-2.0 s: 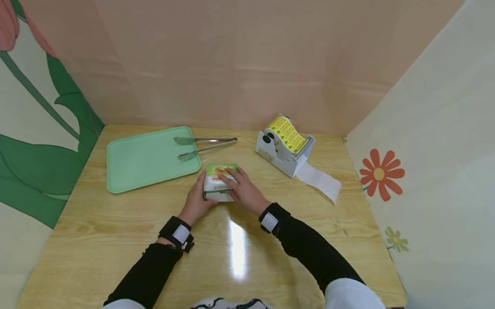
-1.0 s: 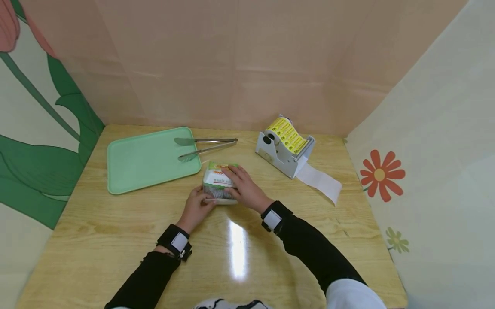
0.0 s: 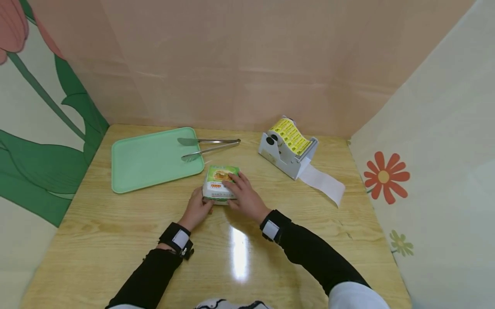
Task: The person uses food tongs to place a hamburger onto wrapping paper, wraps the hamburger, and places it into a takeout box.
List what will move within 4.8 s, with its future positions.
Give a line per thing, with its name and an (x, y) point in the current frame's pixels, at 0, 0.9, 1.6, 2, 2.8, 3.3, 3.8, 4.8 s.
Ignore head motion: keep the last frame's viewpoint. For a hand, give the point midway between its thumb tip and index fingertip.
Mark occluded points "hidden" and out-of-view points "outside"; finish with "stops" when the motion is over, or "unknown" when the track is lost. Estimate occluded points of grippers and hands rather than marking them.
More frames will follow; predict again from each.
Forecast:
left hand: (226, 192) (222, 190) (226, 184) stops
right hand: (238, 191) (237, 192) (239, 189) (238, 187) (245, 180) (250, 173) (250, 174) (247, 176)

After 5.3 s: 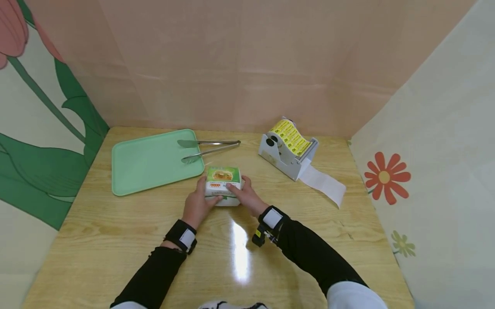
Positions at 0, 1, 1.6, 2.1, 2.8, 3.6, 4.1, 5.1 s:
right hand: (248, 179) (247, 179) (247, 180) (245, 179) (246, 179) (246, 182) (248, 179) (232, 191)

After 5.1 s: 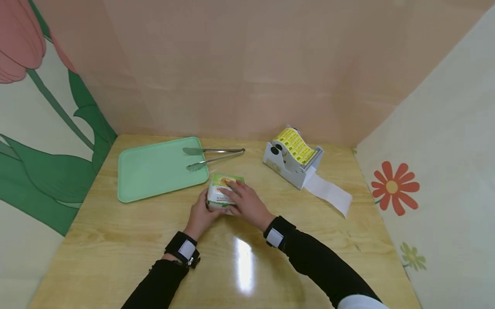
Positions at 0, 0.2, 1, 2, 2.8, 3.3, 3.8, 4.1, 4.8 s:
right hand: (236, 198) (236, 197) (239, 195) (239, 192) (239, 188) (239, 186) (241, 182) stops

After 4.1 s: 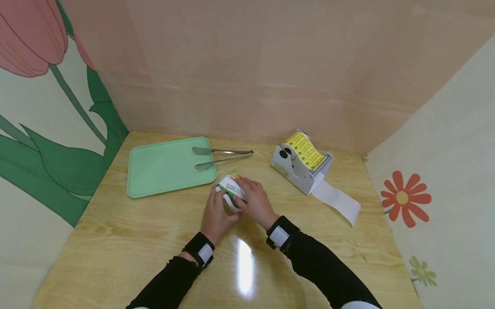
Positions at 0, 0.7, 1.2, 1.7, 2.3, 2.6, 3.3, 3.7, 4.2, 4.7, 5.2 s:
left hand: (246, 201) (247, 202) (243, 194) stops

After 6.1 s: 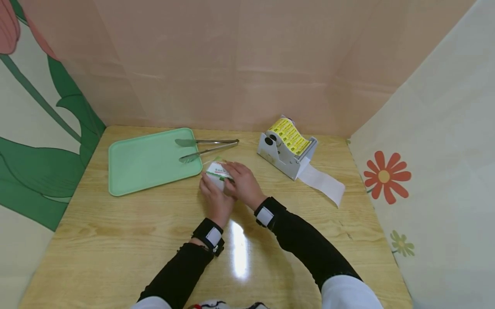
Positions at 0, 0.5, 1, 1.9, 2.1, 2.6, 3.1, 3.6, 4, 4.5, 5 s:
left hand: (232, 181) (231, 182) (232, 183) (230, 182) (230, 182) (230, 182) (222, 180) stops
right hand: (237, 172) (235, 173) (236, 173) (236, 186) (236, 188) (235, 186) (236, 185) (236, 184) (241, 185) (247, 173) (248, 181)

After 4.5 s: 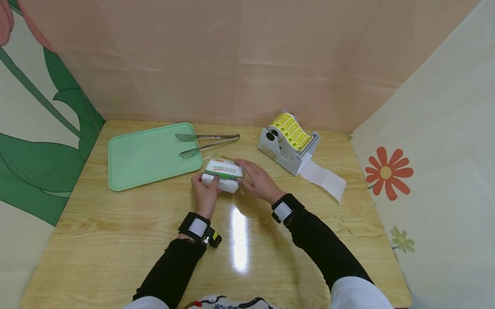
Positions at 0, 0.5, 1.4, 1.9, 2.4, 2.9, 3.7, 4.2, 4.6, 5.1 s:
right hand: (248, 170) (249, 177) (240, 172) (240, 172) (239, 172) (238, 175) (240, 185) (243, 183) (246, 186) (247, 179)

